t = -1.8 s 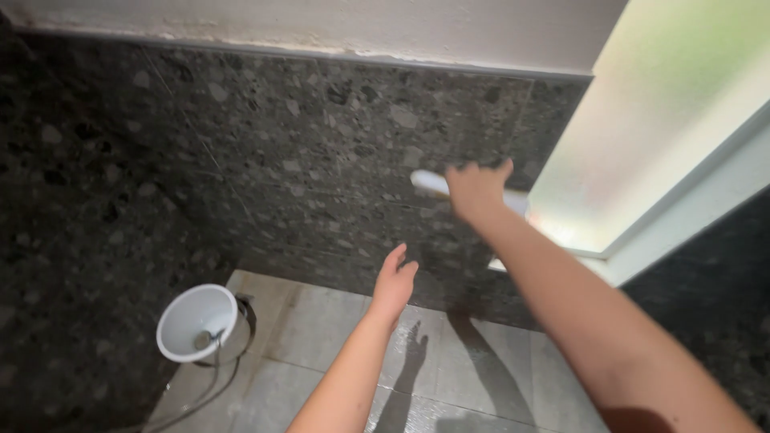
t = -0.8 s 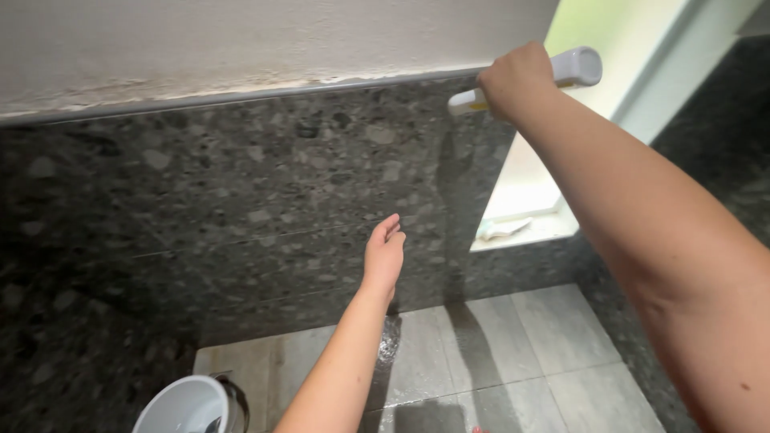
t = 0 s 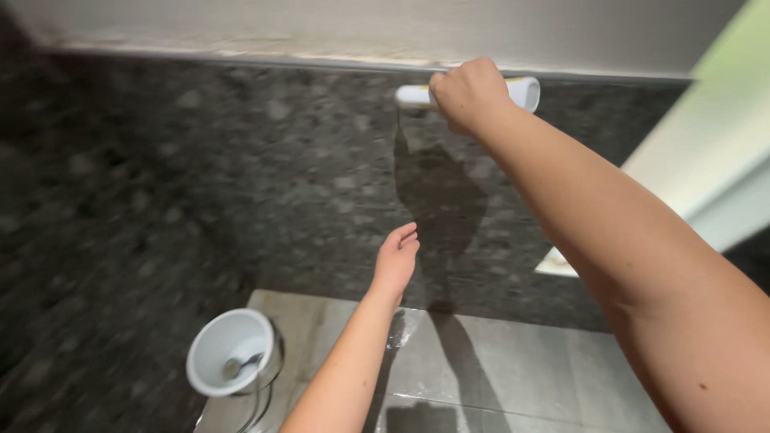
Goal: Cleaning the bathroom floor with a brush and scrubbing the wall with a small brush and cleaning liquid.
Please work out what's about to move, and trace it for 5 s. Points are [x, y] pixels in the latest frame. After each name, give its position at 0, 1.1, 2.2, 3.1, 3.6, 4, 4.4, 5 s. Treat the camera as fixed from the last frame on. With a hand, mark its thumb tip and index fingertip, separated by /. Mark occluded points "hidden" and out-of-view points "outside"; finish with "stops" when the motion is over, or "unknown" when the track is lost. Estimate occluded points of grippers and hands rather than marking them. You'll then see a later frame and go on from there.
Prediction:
white cleaner bottle with yellow label: [472, 95] [242, 71] [336, 140] [588, 299] [674, 312] [716, 275] [684, 239] [703, 242]
left hand: [414, 242]/[414, 225] [235, 192]/[228, 178] [310, 209]/[311, 196] [575, 308]/[549, 280] [628, 302]/[617, 276] [696, 285]/[685, 263] [679, 256]/[666, 234] [604, 241]/[589, 228]
right hand: [464, 112]/[453, 103] [222, 79]/[215, 71] [312, 142]/[304, 133] [582, 300]/[605, 281] [675, 301]/[697, 304] [725, 270]/[740, 271] [688, 236]/[708, 234] [589, 247]/[584, 227]

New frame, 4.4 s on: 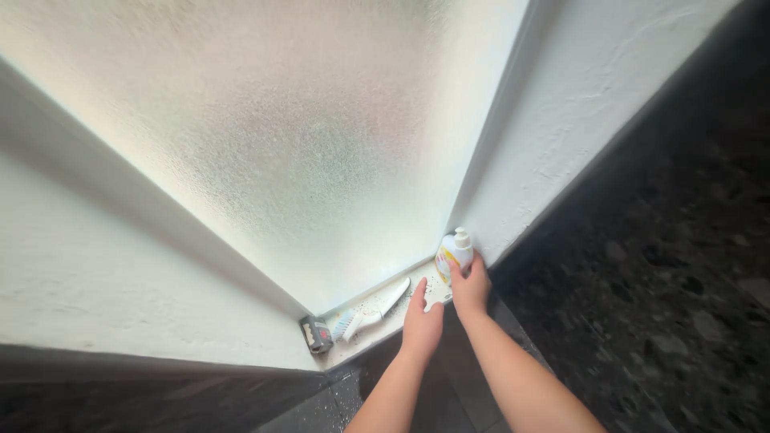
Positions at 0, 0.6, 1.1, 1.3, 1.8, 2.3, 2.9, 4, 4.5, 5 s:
white scrub brush: [374, 312] [374, 312] [414, 321] [431, 319] [396, 283] [193, 325] [125, 369] [84, 317] [111, 295] [149, 413]
left hand: [439, 306]/[423, 278] [375, 313]/[362, 296] [426, 329]/[411, 308] [441, 331]/[426, 308] [380, 338]/[364, 300] [188, 414]/[179, 358] [135, 432]/[138, 377] outside/[16, 385] outside outside/[23, 413]
right hand: [447, 263]/[464, 250] [377, 312]/[362, 290] [428, 340]/[433, 330] [444, 337]/[447, 328] [392, 311]/[400, 314] [177, 348]/[227, 328] [100, 403]/[157, 379] [37, 332]/[93, 327] [74, 316]/[127, 313] [117, 430]/[154, 413]

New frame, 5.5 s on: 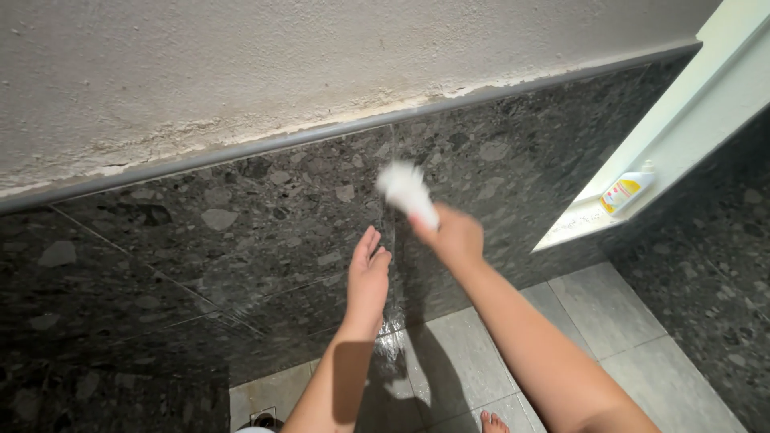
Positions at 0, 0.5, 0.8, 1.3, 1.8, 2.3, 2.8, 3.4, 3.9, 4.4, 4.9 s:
white scrub brush: [422, 210] [432, 188] [433, 180] [446, 167] [438, 216] [432, 199] [495, 148] [523, 169] [559, 171] [565, 170] [563, 160]
left hand: [385, 253]/[372, 229] [387, 237]/[374, 213] [396, 216]/[381, 192] [399, 207]/[380, 184] [406, 206]/[386, 184] [408, 199]/[388, 177] [412, 205]/[391, 182] [415, 215]/[393, 195] [429, 235]/[408, 215] [461, 225]/[442, 203] [495, 208]/[475, 185]
right hand: [414, 218]/[428, 218] [418, 195]/[441, 198] [421, 189]/[445, 191] [434, 180]/[458, 177] [429, 225]/[445, 218] [427, 207]/[445, 202] [484, 145]/[491, 147] [514, 162]/[507, 171] [552, 166]/[549, 177] [553, 170]/[562, 177] [551, 161]/[561, 169]

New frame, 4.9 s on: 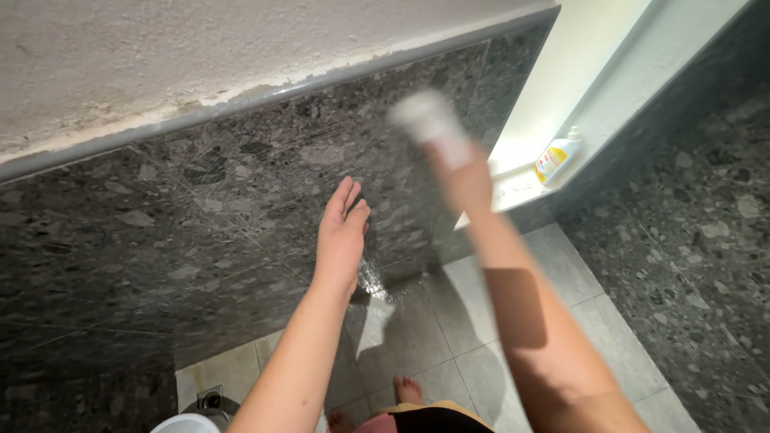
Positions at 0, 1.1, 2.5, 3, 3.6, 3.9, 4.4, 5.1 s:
white scrub brush: [448, 142] [312, 253] [287, 262] [329, 255] [352, 254] [349, 179] [395, 251] [420, 228]
left hand: [363, 207]/[348, 179] [278, 274]/[268, 253] [223, 286]/[231, 259] [243, 283]/[249, 257] [259, 272]/[265, 251] [276, 269]/[279, 247] [334, 258]/[329, 239] [355, 254]/[347, 233]
right hand: [428, 144]/[451, 151] [299, 267]/[319, 253] [300, 250]/[286, 256] [347, 237]/[329, 249] [369, 235]/[351, 250] [363, 161]/[344, 174] [412, 234]/[395, 239] [439, 212]/[419, 218]

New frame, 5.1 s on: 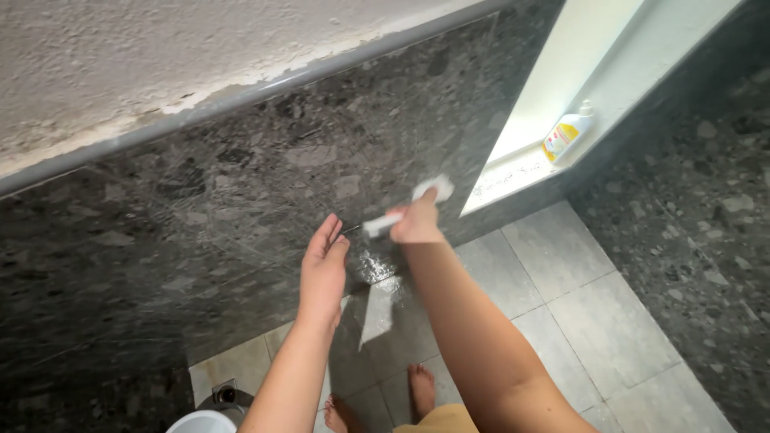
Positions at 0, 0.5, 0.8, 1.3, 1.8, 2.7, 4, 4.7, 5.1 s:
white scrub brush: [414, 206] [423, 217] [466, 143] [462, 193] [360, 131] outside [26, 320] [123, 327] [78, 339]
left hand: [342, 240]/[333, 216] [362, 236]/[354, 213] [366, 228]/[357, 204] [379, 229]/[368, 208] [292, 243]/[283, 219] outside [28, 361]/[35, 334] [20, 377]/[25, 351] outside
right hand: [435, 189]/[413, 195] [444, 194]/[428, 206] [495, 121]/[460, 135] [476, 169]/[463, 180] [348, 137]/[351, 137] outside [2, 341]/[40, 309] [110, 347]/[133, 324] [62, 356]/[88, 330]

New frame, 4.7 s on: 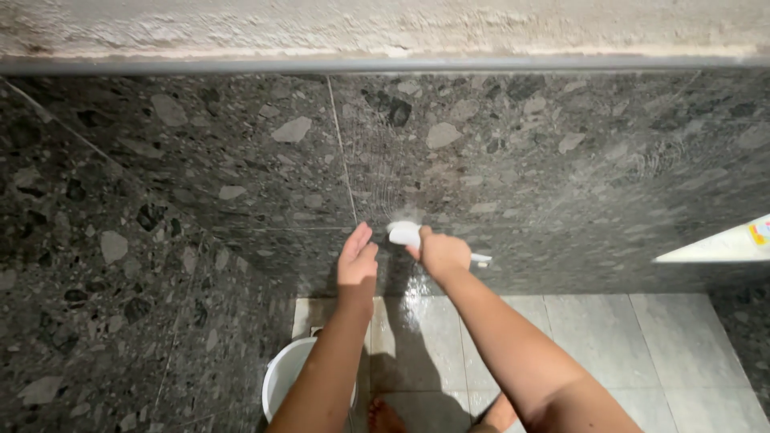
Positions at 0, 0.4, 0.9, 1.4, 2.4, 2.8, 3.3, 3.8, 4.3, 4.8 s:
white scrub brush: [422, 241] [382, 233] [431, 201] [461, 244] [482, 149] [571, 158] [462, 203] [493, 224] [530, 206] [594, 191]
left hand: [372, 245]/[363, 225] [353, 255]/[345, 232] [392, 248]/[385, 225] [401, 251]/[394, 229] [413, 248]/[406, 226] [418, 245]/[411, 221] [434, 245]/[426, 221] [454, 263]/[442, 240] [473, 266]/[455, 243] [509, 255]/[491, 234]
right hand: [409, 252]/[427, 242] [369, 241]/[389, 229] [412, 207]/[445, 202] [442, 247]/[466, 242] [458, 150]/[485, 164] [551, 151]/[566, 162] [444, 208]/[474, 206] [481, 227]/[502, 227] [515, 215]/[538, 214] [576, 195]/[604, 199]

